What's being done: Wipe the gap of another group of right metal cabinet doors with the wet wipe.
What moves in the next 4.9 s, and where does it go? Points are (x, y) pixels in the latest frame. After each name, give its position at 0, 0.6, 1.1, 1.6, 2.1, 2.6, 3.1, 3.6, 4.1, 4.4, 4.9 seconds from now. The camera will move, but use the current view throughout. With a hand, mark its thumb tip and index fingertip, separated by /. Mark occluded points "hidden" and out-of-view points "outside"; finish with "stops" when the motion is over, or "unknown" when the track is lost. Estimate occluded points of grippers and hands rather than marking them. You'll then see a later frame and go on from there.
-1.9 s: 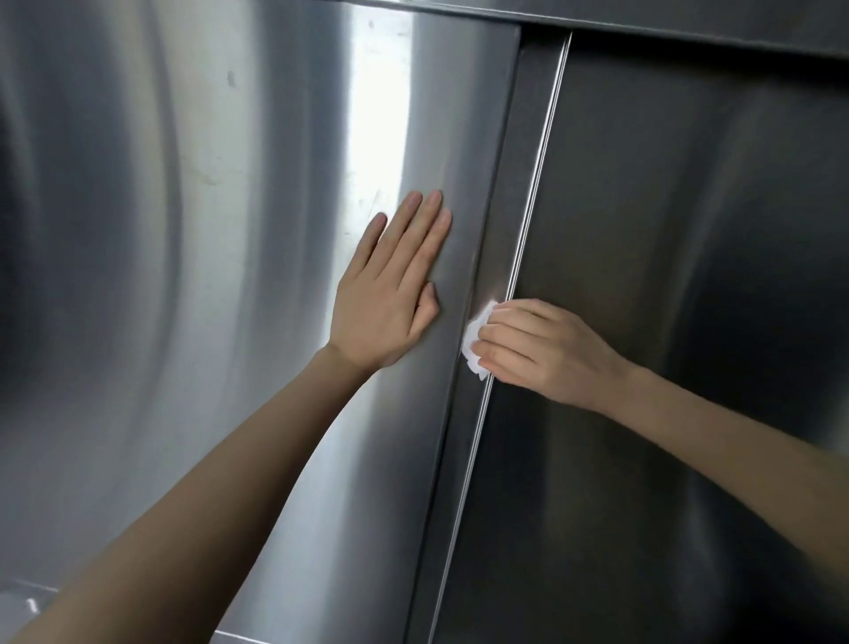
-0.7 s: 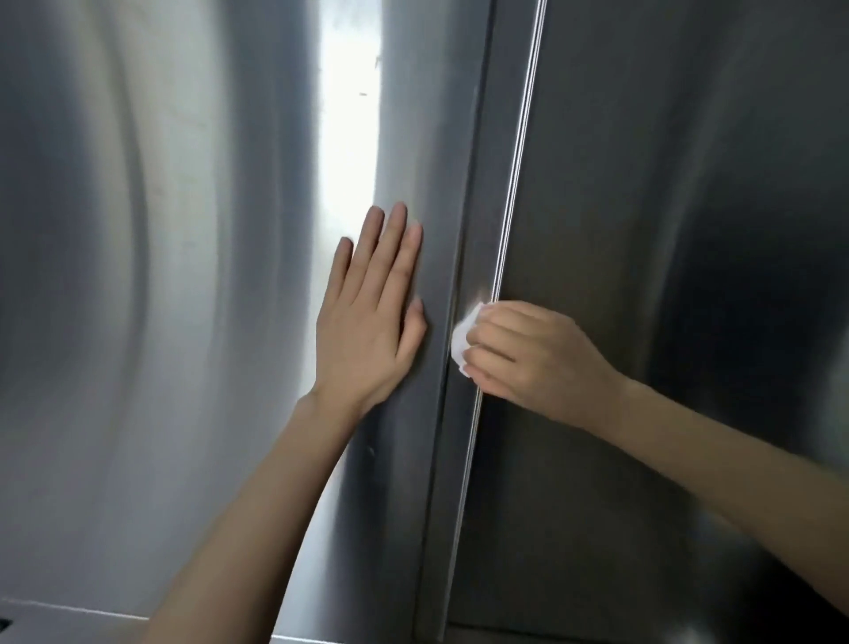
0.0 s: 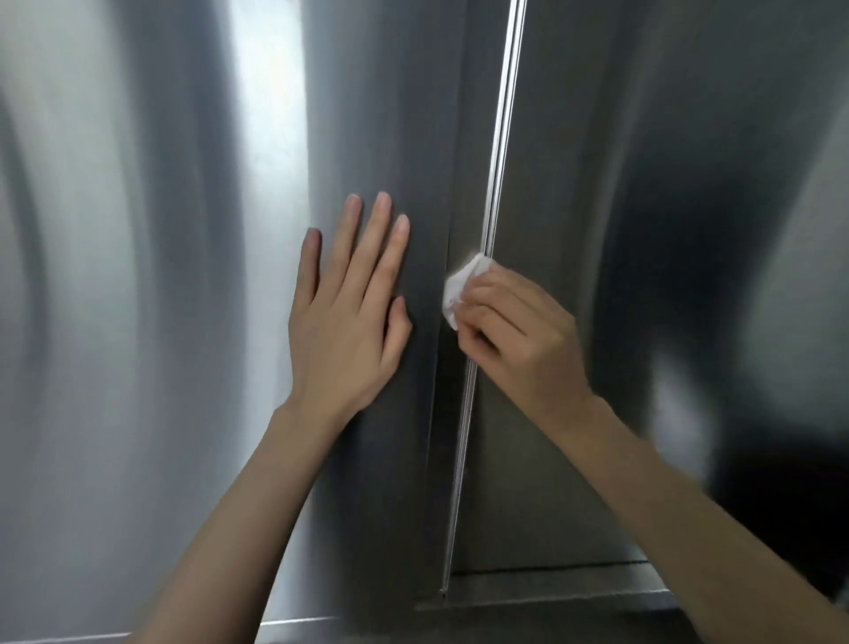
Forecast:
white wet wipe: (462, 288) (449, 416) (446, 428) (429, 393) (431, 319) (432, 362) (446, 413) (437, 504) (435, 526) (431, 553) (427, 583)
left hand: (390, 283)/(394, 211) (384, 367)/(389, 300) (383, 371)/(390, 304) (377, 371)/(386, 300) (336, 372)/(343, 295) (354, 380)/(345, 304) (368, 439)/(369, 373) (375, 501)/(386, 436) (377, 541)/(390, 474) (373, 539)/(390, 475) (369, 541)/(391, 475)
right hand: (468, 298)/(467, 308) (453, 423)/(454, 426) (450, 435)/(449, 436) (427, 417)/(433, 396) (423, 344)/(429, 317) (427, 389)/(434, 361) (456, 431)/(447, 415) (445, 514)/(435, 508) (436, 541)/(432, 537) (428, 565)/(431, 569) (425, 595)/(427, 602)

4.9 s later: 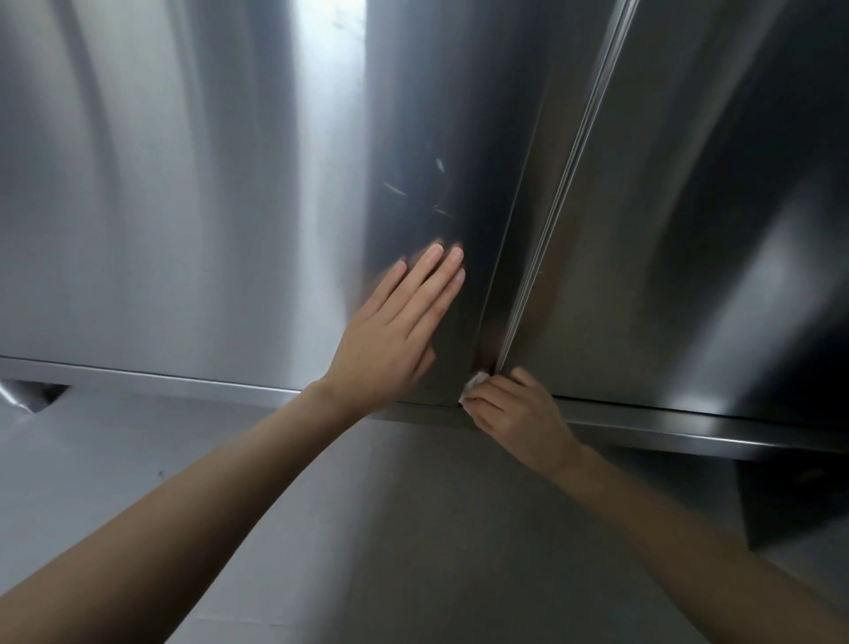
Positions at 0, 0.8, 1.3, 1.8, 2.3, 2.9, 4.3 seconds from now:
white wet wipe: (474, 385) (482, 325) (499, 365) outside hidden hidden hidden
left hand: (425, 328)/(455, 266) (416, 336)/(452, 263) (434, 312)/(464, 255) outside unknown
right hand: (470, 394)/(471, 399) (481, 331)/(484, 324) (502, 370)/(503, 373) outside unknown

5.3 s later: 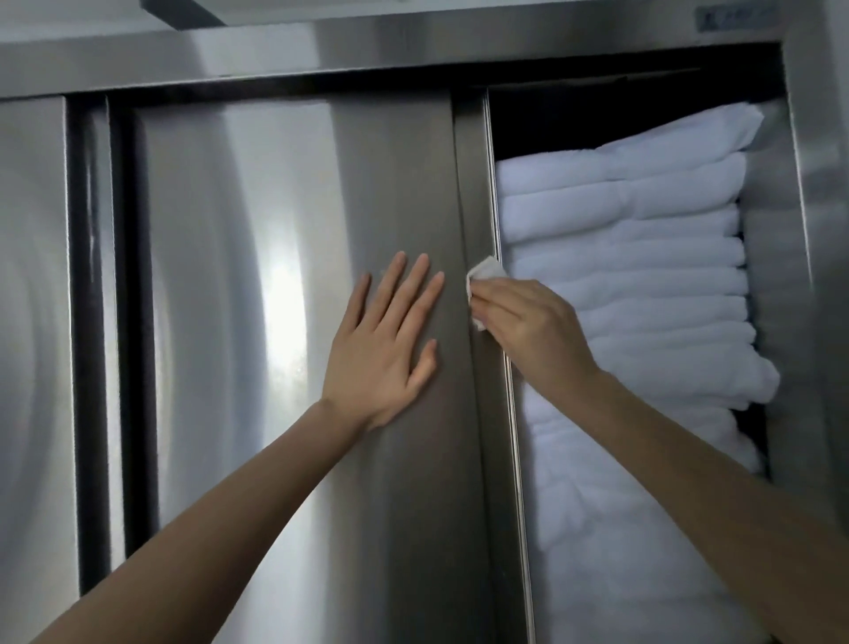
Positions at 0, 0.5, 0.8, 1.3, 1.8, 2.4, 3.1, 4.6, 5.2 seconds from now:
white wet wipe: (483, 283) (477, 211) (473, 200) (470, 105) (471, 106) (468, 258) (457, 173) (491, 580) (493, 613)
stainless steel sliding door: (305, 398) (307, 393) (314, 392) (324, 375) (321, 374) (320, 358) (312, 356) (307, 403) (329, 405)
left hand: (429, 334)/(434, 273) (430, 332)/(433, 273) (409, 295)/(421, 263) (403, 270)/(421, 225) (402, 272)/(417, 227) (382, 310)/(380, 251) (411, 332)/(385, 255) (422, 495)/(408, 421) outside/(449, 594)
right hand: (482, 305)/(476, 299) (471, 234)/(461, 224) (476, 226)/(474, 224) (474, 125)/(456, 98) (487, 136)/(464, 114) (473, 292)/(462, 257) (446, 182)/(445, 144) (487, 618)/(479, 586) outside/(482, 616)

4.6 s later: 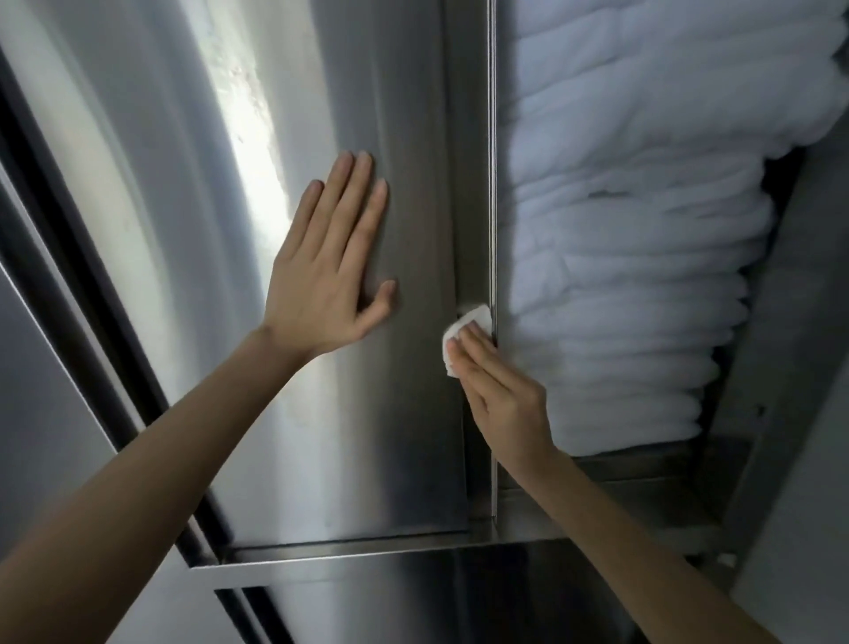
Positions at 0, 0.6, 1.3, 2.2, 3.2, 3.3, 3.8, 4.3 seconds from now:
white wet wipe: (466, 337) (466, 363) (479, 512) (511, 383) (493, 513) (497, 471) (488, 177) outside
stainless steel sliding door: (279, 199) (294, 215) (295, 229) (277, 205) (295, 242) (287, 232) (264, 190) (248, 149)
left hand: (394, 257)/(373, 171) (410, 402)/(425, 349) (416, 435)/(436, 385) (415, 371)/(429, 316) (417, 432)/(431, 373) (416, 434)/(431, 376) (426, 254)/(431, 178) (407, 146)/(391, 39)
right hand: (460, 367)/(454, 342) (455, 391)/(456, 365) (480, 548)/(469, 514) (512, 391)/(510, 380) (485, 530)/(487, 511) (487, 487)/(490, 469) (491, 177)/(492, 169) outside

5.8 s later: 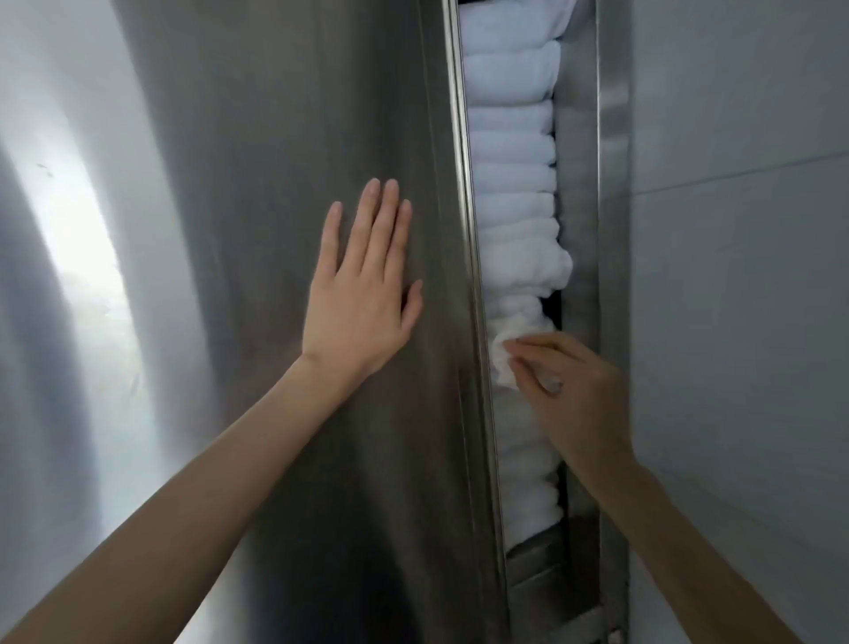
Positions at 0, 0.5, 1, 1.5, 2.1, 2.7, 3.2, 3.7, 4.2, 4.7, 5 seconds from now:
white wet wipe: (508, 359) (570, 335) (593, 350) (607, 372) (602, 512) outside outside outside outside outside outside
stainless steel sliding door: (225, 319) (324, 303) (361, 300) (351, 309) outside stops
left hand: (416, 272)/(398, 194) (506, 260)/(496, 186) (527, 253)/(519, 183) (528, 251)/(517, 183) (464, 529)/(450, 463) outside outside outside outside outside outside
right hand: (515, 364)/(513, 342) (569, 342)/(569, 323) (595, 354)/(590, 341) (610, 374)/(600, 361) (603, 516)/(595, 495) outside outside outside outside outside outside

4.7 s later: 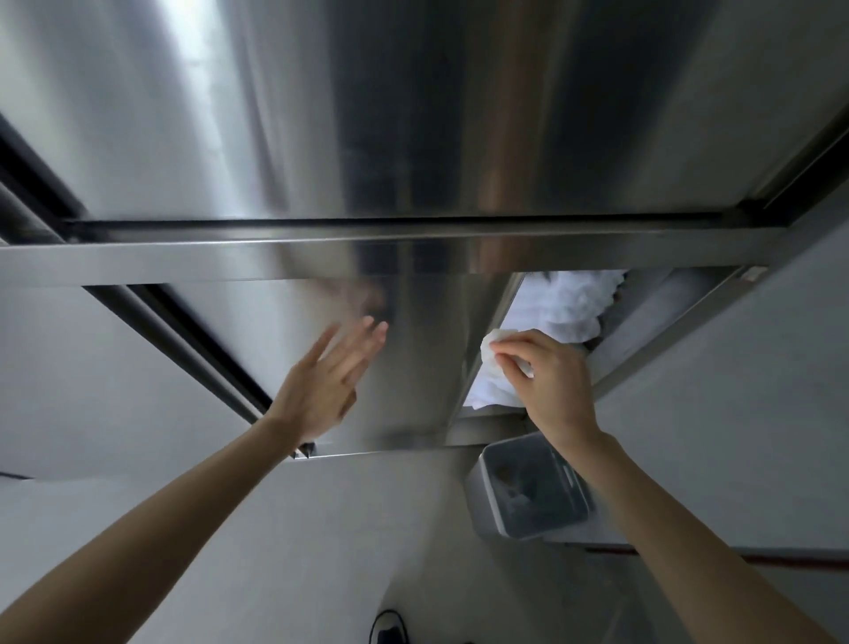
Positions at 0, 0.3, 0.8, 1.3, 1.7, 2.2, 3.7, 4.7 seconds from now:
white wet wipe: (497, 351) (465, 331) (453, 308) (447, 307) (446, 299) (445, 312) (459, 270) (447, 300)
stainless steel sliding door: (352, 359) (338, 351) (353, 377) (340, 359) (340, 363) (337, 370) (332, 371) (323, 366)
left hand: (342, 379)/(377, 329) (393, 352)/(409, 305) (405, 335)/(411, 304) (408, 305)/(409, 275) (407, 307)/(405, 275) (409, 307)/(405, 276) (410, 306)/(406, 275) (405, 322)/(401, 297)
right hand: (503, 351)/(495, 346) (472, 334)/(465, 327) (463, 312)/(462, 303) (451, 315)/(445, 305) (446, 307)/(444, 302) (445, 315)/(444, 316) (469, 262)/(468, 266) (448, 308)/(444, 297)

